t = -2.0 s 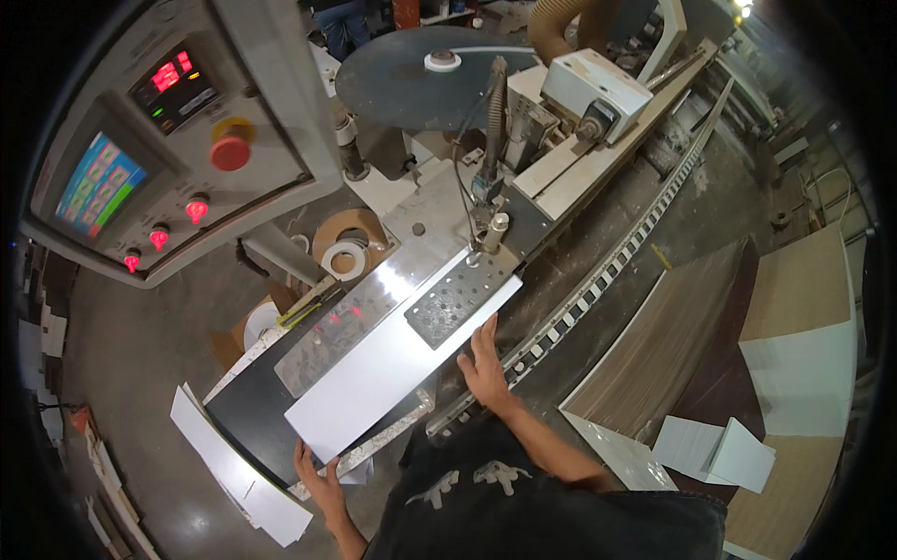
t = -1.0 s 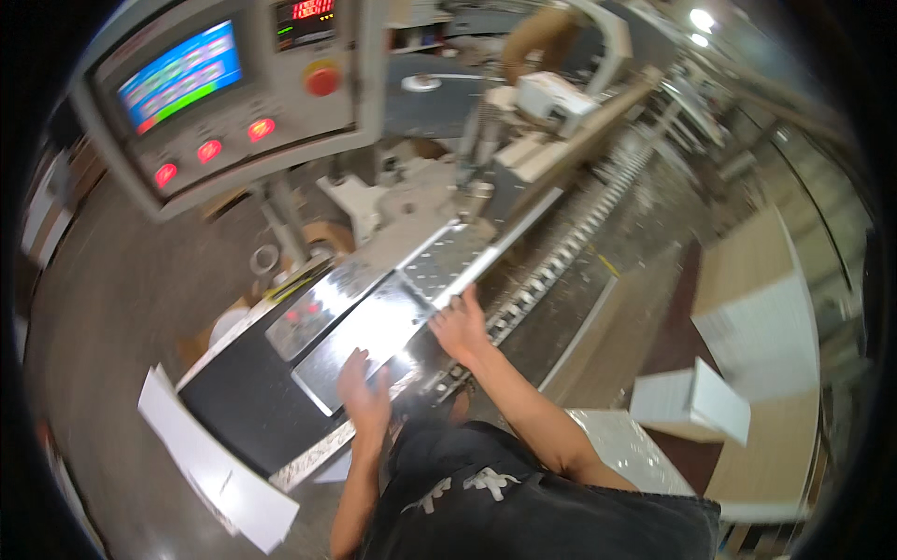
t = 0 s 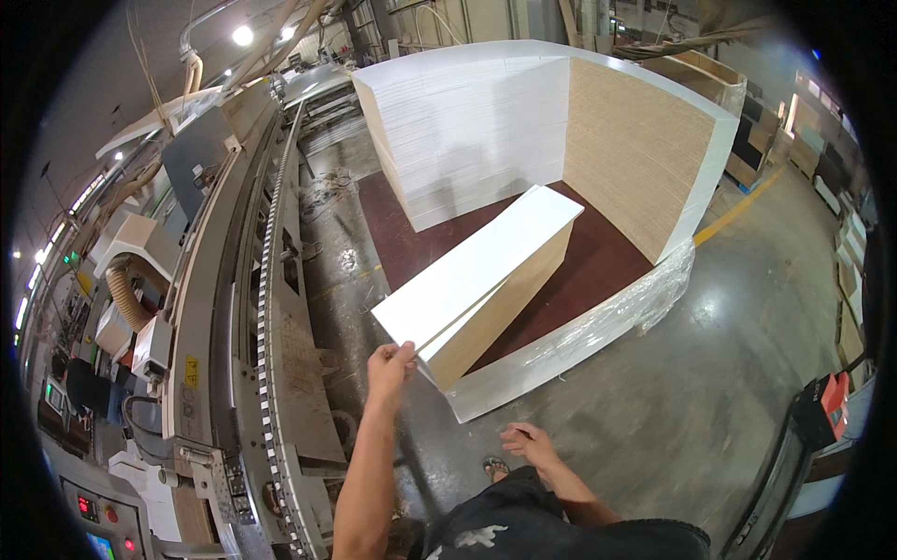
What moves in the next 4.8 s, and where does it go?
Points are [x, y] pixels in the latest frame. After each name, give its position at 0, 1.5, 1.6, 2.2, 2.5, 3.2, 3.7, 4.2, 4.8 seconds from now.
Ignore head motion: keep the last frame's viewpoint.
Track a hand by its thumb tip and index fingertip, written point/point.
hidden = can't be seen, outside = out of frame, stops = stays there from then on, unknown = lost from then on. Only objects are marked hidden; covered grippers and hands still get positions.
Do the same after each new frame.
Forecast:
white rectangular board: [479, 270] outside outside outside [255, 543] [260, 515] [236, 433] hidden hidden
left hand: [407, 343]/[405, 350] outside outside outside outside [288, 554]/outside outside [376, 424]/[366, 403] [385, 334]/[384, 338]
right hand: [509, 432]/[505, 427] [295, 550]/[291, 520] [295, 550]/[291, 521] [289, 542]/[279, 518] [277, 509]/[268, 486] [270, 514]/[283, 518] [258, 476]/[274, 476] [446, 474]/[442, 465] [526, 412]/[519, 409]

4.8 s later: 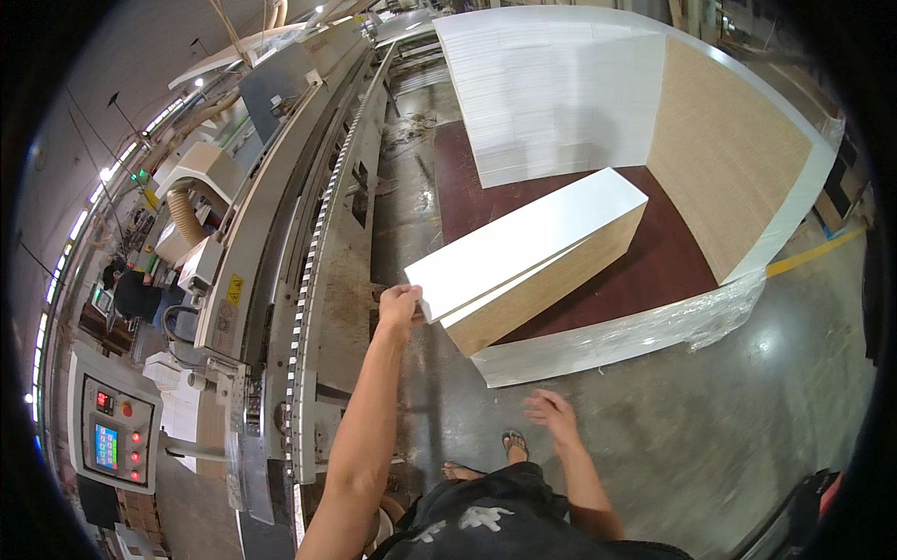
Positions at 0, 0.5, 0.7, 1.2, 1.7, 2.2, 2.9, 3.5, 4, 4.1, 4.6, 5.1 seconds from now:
white rectangular board: [526, 242] [400, 353] [332, 424] [279, 509] [275, 478] [267, 460] [284, 419] [262, 333] hidden hidden hidden hidden
white rectangular board: hidden [538, 240] [538, 240] [538, 240] [538, 240] [538, 240] [538, 240] [538, 240] [538, 240] [538, 240] [530, 244] [432, 315]
left hand: [418, 286]/[418, 290] [293, 429]/[306, 433] [274, 500]/[287, 508] outside [305, 551]/[281, 546] [298, 540]/[270, 533] [288, 456]/[271, 457] [274, 455]/[269, 446] [371, 382]/[374, 365] [417, 353]/[414, 335] [427, 301]/[421, 304] [344, 391]/[349, 393]
right hand: [539, 401]/[535, 394] [457, 371]/[447, 367] [389, 392]/[387, 395] [282, 474]/[290, 467] [280, 447]/[288, 427] [286, 432]/[280, 413] [277, 389]/[278, 392] [280, 383]/[294, 389] [425, 425]/[431, 418] [452, 421]/[458, 412] [524, 409]/[527, 398] [464, 382]/[464, 369]

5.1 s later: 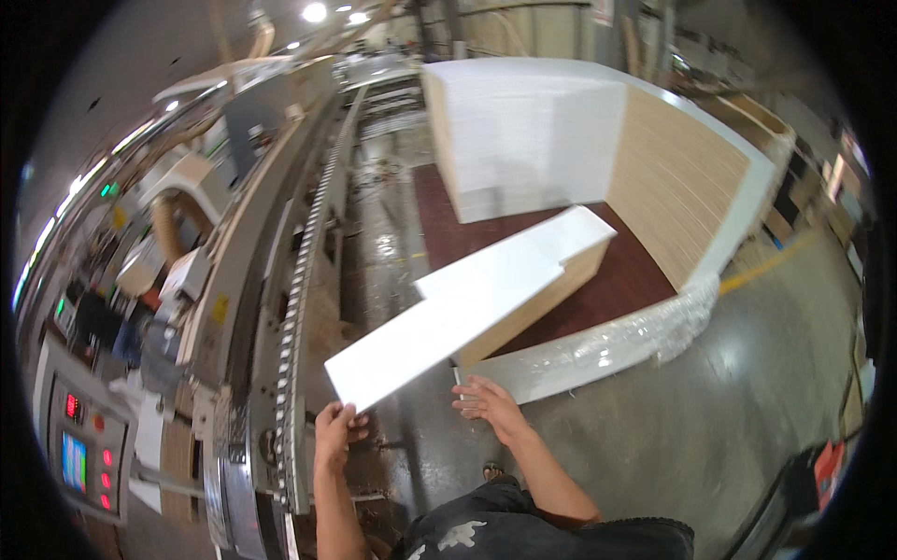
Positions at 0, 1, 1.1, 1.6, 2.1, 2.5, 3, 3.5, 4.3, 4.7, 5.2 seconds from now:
white rectangular board: [446, 322] [250, 539] [249, 533] [233, 508] [242, 452] [252, 415] [247, 350] hidden hidden hidden hidden
white rectangular board: [549, 242] [549, 242] [549, 242] [549, 242] [549, 242] [549, 242] [549, 242] [468, 315] [304, 500] [263, 536] [245, 516]
left hand: [351, 406]/[354, 410] outside outside outside [275, 535]/[260, 544] [266, 478]/[255, 493] [287, 444]/[276, 435] [378, 395]/[389, 399] outside outside outside
right hand: [475, 386]/[468, 379] [267, 493]/[275, 473] [268, 489]/[276, 466] [269, 476]/[260, 450] [266, 421]/[261, 398] [301, 390]/[305, 384] [475, 304]/[450, 309] [395, 403]/[388, 413] [337, 471]/[336, 479] [275, 504]/[280, 501] [271, 493]/[271, 464]

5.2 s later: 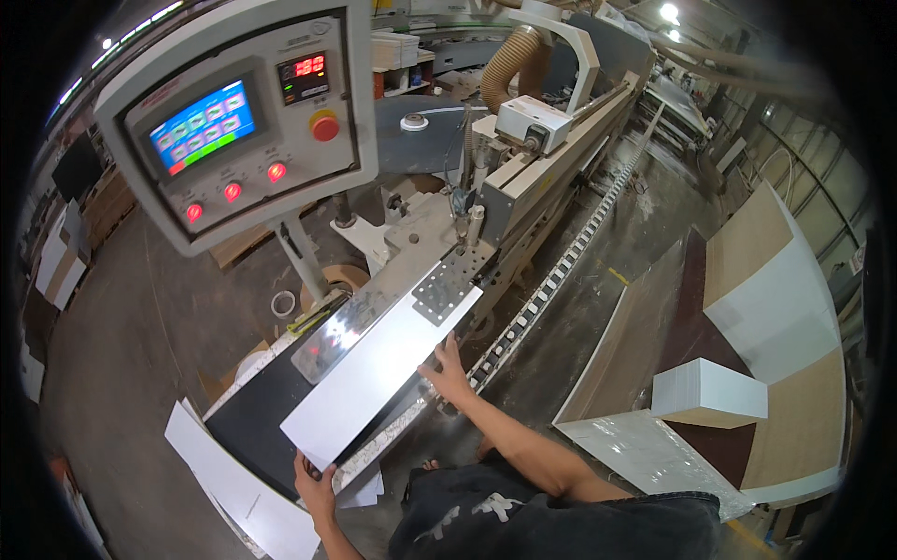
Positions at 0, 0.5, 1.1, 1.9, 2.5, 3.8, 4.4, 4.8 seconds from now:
white rectangular board: [378, 371] [425, 322] [473, 294] [564, 232] hidden hidden hidden hidden
white rectangular board: [733, 389] [733, 389] [733, 389] [733, 389] [707, 388] [390, 413] [372, 379] [399, 351]
left hand: [335, 470]/[301, 448] [359, 434]/[324, 415] [426, 362]/[390, 345] [540, 351]/[542, 331] [688, 383]/[677, 366] [325, 507]/[312, 493] [326, 476]/[299, 462] [339, 464]/[312, 451]
right hand: [419, 366]/[438, 339] [443, 338]/[448, 314] [492, 302]/[481, 304] [544, 327]/[529, 324] [629, 469]/[621, 461] [437, 395]/[436, 388] [421, 368]/[440, 341] [444, 358]/[454, 324]

